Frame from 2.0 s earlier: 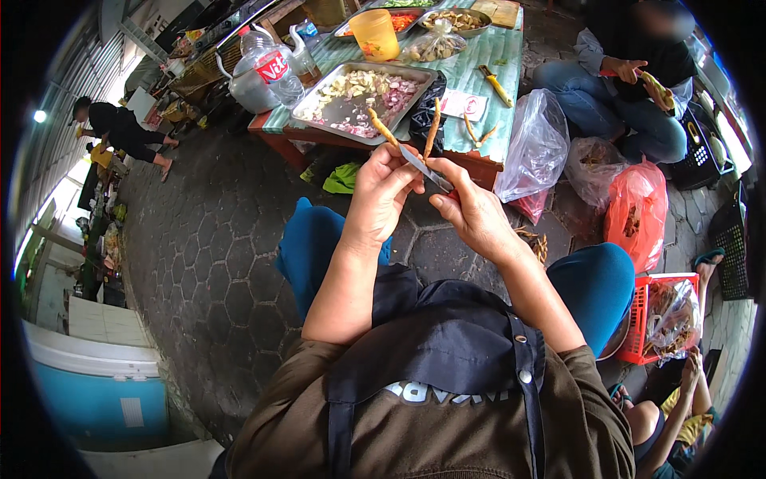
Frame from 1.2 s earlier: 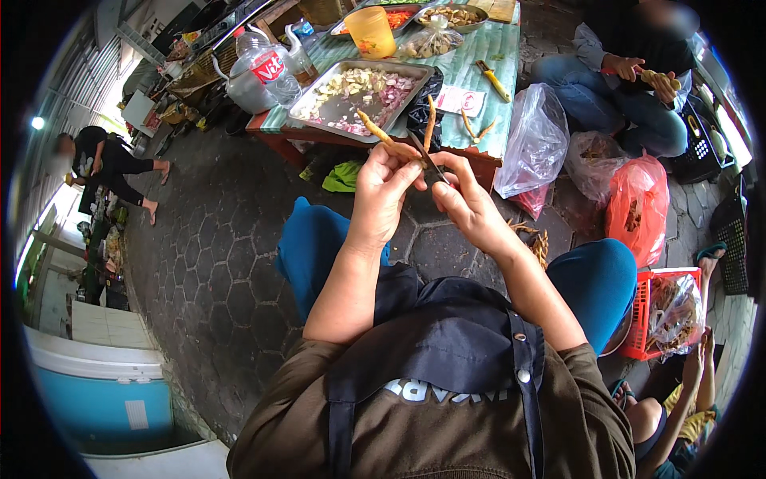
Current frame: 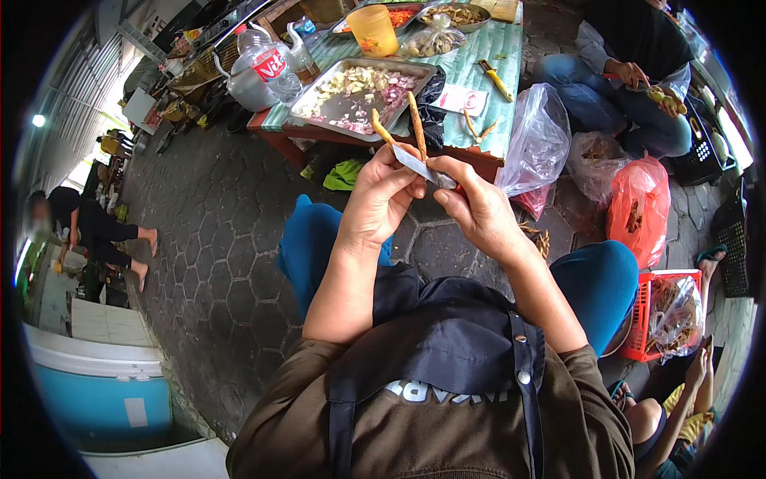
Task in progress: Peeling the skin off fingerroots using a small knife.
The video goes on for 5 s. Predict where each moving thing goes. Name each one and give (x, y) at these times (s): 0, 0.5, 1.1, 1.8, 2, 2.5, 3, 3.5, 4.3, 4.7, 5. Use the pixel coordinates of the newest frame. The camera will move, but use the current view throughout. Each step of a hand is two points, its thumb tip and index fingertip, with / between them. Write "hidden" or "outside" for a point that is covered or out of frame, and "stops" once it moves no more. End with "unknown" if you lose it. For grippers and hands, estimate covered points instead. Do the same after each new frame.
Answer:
small red-handled knife: (431, 175) (450, 182) (455, 179) (429, 182) (432, 179) (429, 174) (430, 171) (431, 173) (430, 172) (432, 169) (438, 179)
pale branched fingerroot: (389, 138) (407, 148) (407, 148) (391, 186) (397, 189) (378, 168) (418, 179) (405, 173) (405, 178) (389, 155) (385, 156)
left hand: (411, 165)/(415, 152) (426, 177)/(428, 166) (428, 170)/(428, 161) (415, 167)/(405, 151) (415, 169)/(410, 158) (418, 167)/(412, 152) (418, 168)/(414, 157) (419, 173)/(417, 166) (420, 176)/(416, 173) (420, 169)/(425, 163) (416, 167)/(420, 160)
right hand: (440, 200)/(436, 160) (454, 202)/(450, 167) (460, 188)/(452, 163) (435, 201)/(437, 158) (434, 197)/(435, 156) (434, 196)/(432, 160) (437, 192)/(436, 160) (436, 192)/(435, 161) (436, 193)/(436, 161) (438, 188)/(433, 160) (444, 186)/(432, 164)

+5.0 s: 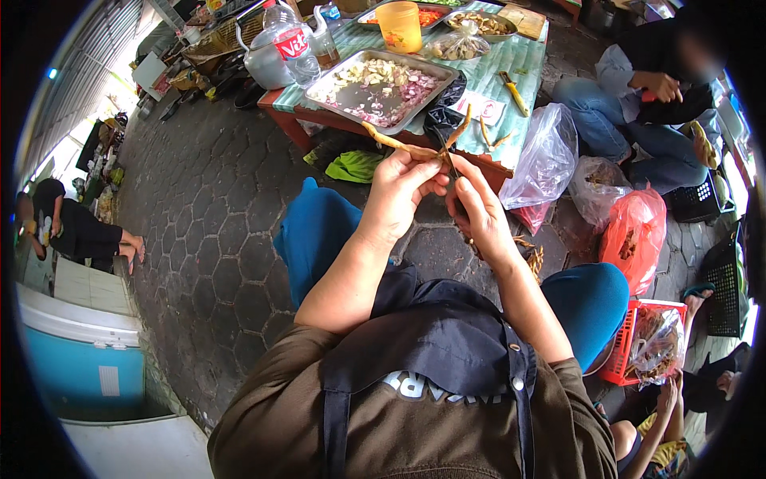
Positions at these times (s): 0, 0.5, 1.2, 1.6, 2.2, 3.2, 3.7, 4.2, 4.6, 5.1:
small red-handled knife: (454, 177) (445, 176) (449, 169) (450, 171) (454, 176) (456, 169) (460, 172) (460, 159) (464, 161) (479, 166)
pale branched fingerroot: (405, 147) (393, 157) (410, 174) (414, 180) (433, 183) (429, 207) (423, 203) (430, 204) (429, 200) (437, 196)
left hand: (434, 162)/(438, 156) (434, 159)/(435, 152) (439, 165)/(435, 159) (438, 166)/(436, 161) (438, 166)/(438, 156) (446, 169)/(449, 164) (434, 165)/(447, 164) (454, 171)/(455, 173) (450, 169)/(450, 171) (436, 156)/(457, 149)
right hand: (459, 185)/(448, 162) (451, 192)/(452, 164) (454, 189)/(454, 162) (453, 189)/(453, 162) (461, 187)/(449, 170) (457, 190)/(457, 158) (469, 183)/(457, 170) (469, 184)/(470, 149) (472, 183)/(478, 151) (476, 173)/(474, 157)

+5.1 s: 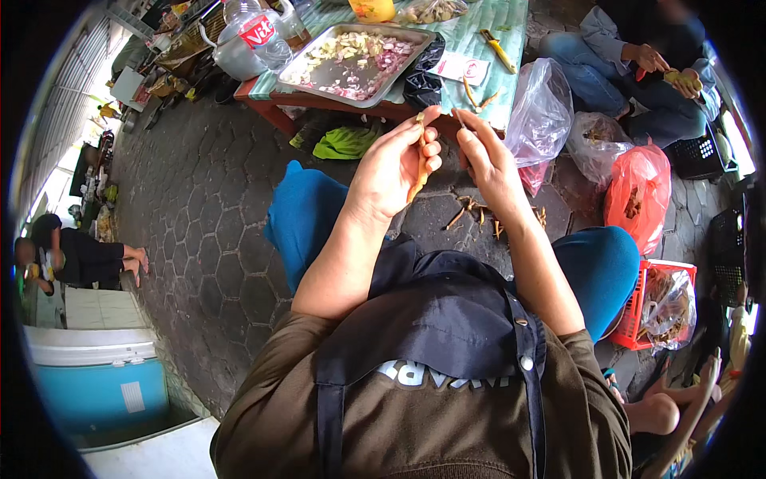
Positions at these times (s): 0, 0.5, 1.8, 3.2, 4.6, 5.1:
small red-handled knife: (464, 129) (431, 137) (429, 142) (435, 142) (477, 137) (525, 110)
pale branched fingerroot: (421, 165) (410, 169) (418, 178) (418, 163) (433, 149) (646, 332)
left hand: (414, 124)/(438, 114) (408, 127)/(423, 119) (405, 135)/(414, 134) (415, 128)/(426, 137) (397, 122)/(403, 121) (429, 132)/(432, 149)
right hand: (461, 137)/(458, 119) (435, 159)/(436, 118) (438, 163)/(430, 125) (448, 156)/(435, 122) (451, 156)/(448, 158) (520, 151)/(530, 142)

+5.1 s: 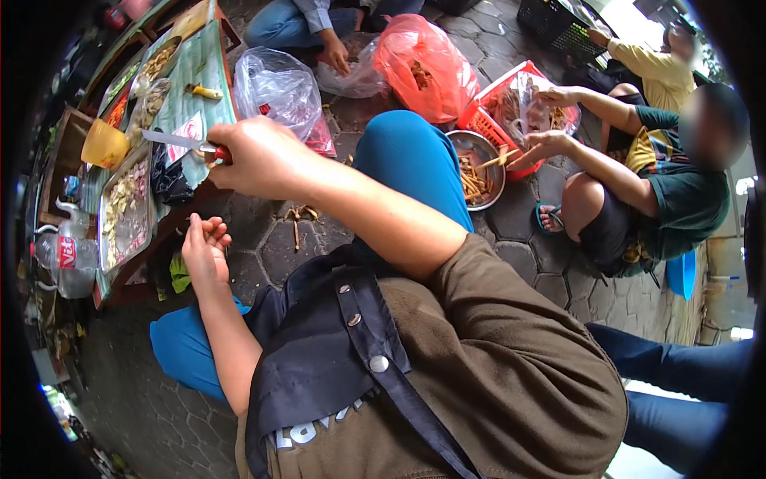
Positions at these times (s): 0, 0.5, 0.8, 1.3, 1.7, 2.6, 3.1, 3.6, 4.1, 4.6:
small red-handled knife: (197, 145) (469, 92) (422, 62) (282, 175) (278, 164) (230, 173) (215, 196) (219, 199) (264, 129) (309, 85)
single slender brown fingerroot: (296, 234) (296, 234) (296, 234) (296, 234) (298, 229) (198, 150) (187, 185) (195, 182) (231, 177) (265, 110)
left hand: (194, 215)/(208, 223) (263, 203)/(264, 205) (281, 241)/(284, 243) (310, 250)/(303, 248) (305, 224)/(305, 226) (211, 179)/(209, 177) (199, 207)/(190, 206) (205, 204)/(197, 205) (242, 194)/(240, 194) (253, 173)/(249, 170)
right hand: (222, 174)/(226, 157) (456, 98)/(468, 86) (394, 90)/(403, 76) (269, 198)/(273, 184) (272, 190)/(277, 165) (246, 191)/(229, 155) (235, 210)/(212, 182) (229, 214)/(214, 183) (248, 166)/(252, 157) (286, 115)/(290, 106)

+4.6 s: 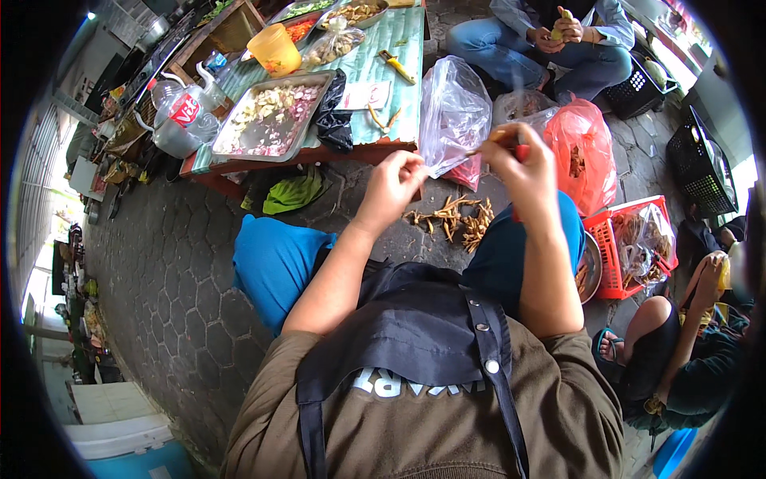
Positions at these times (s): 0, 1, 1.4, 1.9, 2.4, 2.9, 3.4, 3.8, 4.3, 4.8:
small red-handled knife: (521, 138) (476, 119) (398, 157) (386, 152) (391, 148) (391, 143) (410, 143) (381, 160) (363, 186) (362, 181)
V-shaped fingerroot: (384, 127) (381, 152) (348, 187) (348, 176) (346, 169) (347, 175) (353, 178) (334, 179) (342, 194) (345, 192)
left hand: (425, 170)/(420, 164) (368, 139)/(376, 142) (334, 172)/(350, 172) (332, 174)/(341, 163) (330, 171)/(338, 161) (334, 174)/(341, 164) (350, 181)/(348, 170) (323, 171)/(333, 154) (335, 177)/(343, 169) (334, 179)/(343, 170)
right hand: (491, 148)/(496, 143) (440, 138)/(450, 98) (399, 166)/(385, 137) (391, 171)/(379, 139) (394, 166)/(393, 136) (396, 161)/(394, 138) (412, 141)/(401, 132) (390, 177)/(378, 146) (378, 203)/(358, 165) (375, 199)/(360, 166)

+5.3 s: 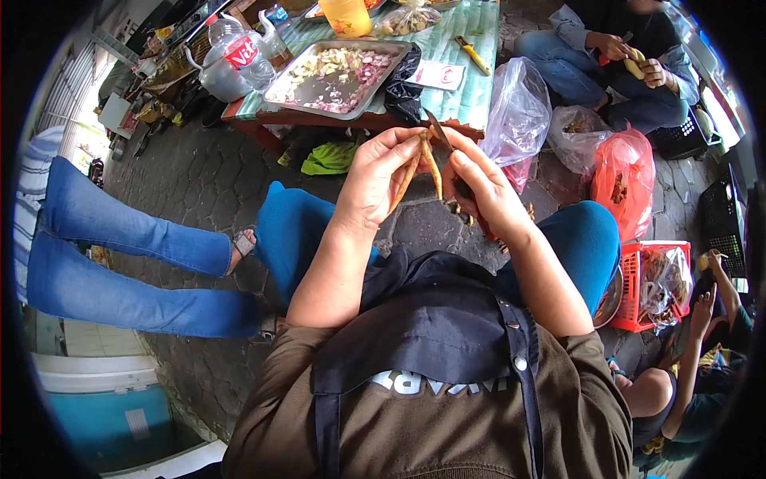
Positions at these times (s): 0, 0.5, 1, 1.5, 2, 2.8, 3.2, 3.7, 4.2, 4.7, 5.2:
small red-handled knife: (446, 141) (440, 155) (440, 152) (435, 159) (453, 148) (441, 156) (437, 156) (439, 155) (439, 152) (448, 146) (440, 139)
V-shaped fingerroot: (423, 153) (421, 160) (422, 163) (421, 164) (415, 143) (429, 154) (431, 157) (435, 159) (442, 164) (448, 159) (444, 155)
left hand: (411, 138)/(424, 133) (413, 140)/(429, 133) (416, 145)/(426, 137) (415, 142)/(424, 136) (397, 136)/(404, 128) (410, 142)/(420, 134) (414, 145)/(425, 135) (418, 147)/(428, 137) (424, 151)/(432, 145) (436, 156)/(440, 148) (450, 153)/(447, 161)
right hand: (452, 163)/(441, 139) (448, 175)/(444, 135) (447, 172)/(441, 133) (448, 175)/(442, 136) (460, 162)/(463, 137) (446, 176)/(444, 127) (448, 176)/(443, 131) (449, 175)/(447, 135) (445, 172)/(446, 138) (452, 166)/(450, 141) (456, 166)/(456, 130)

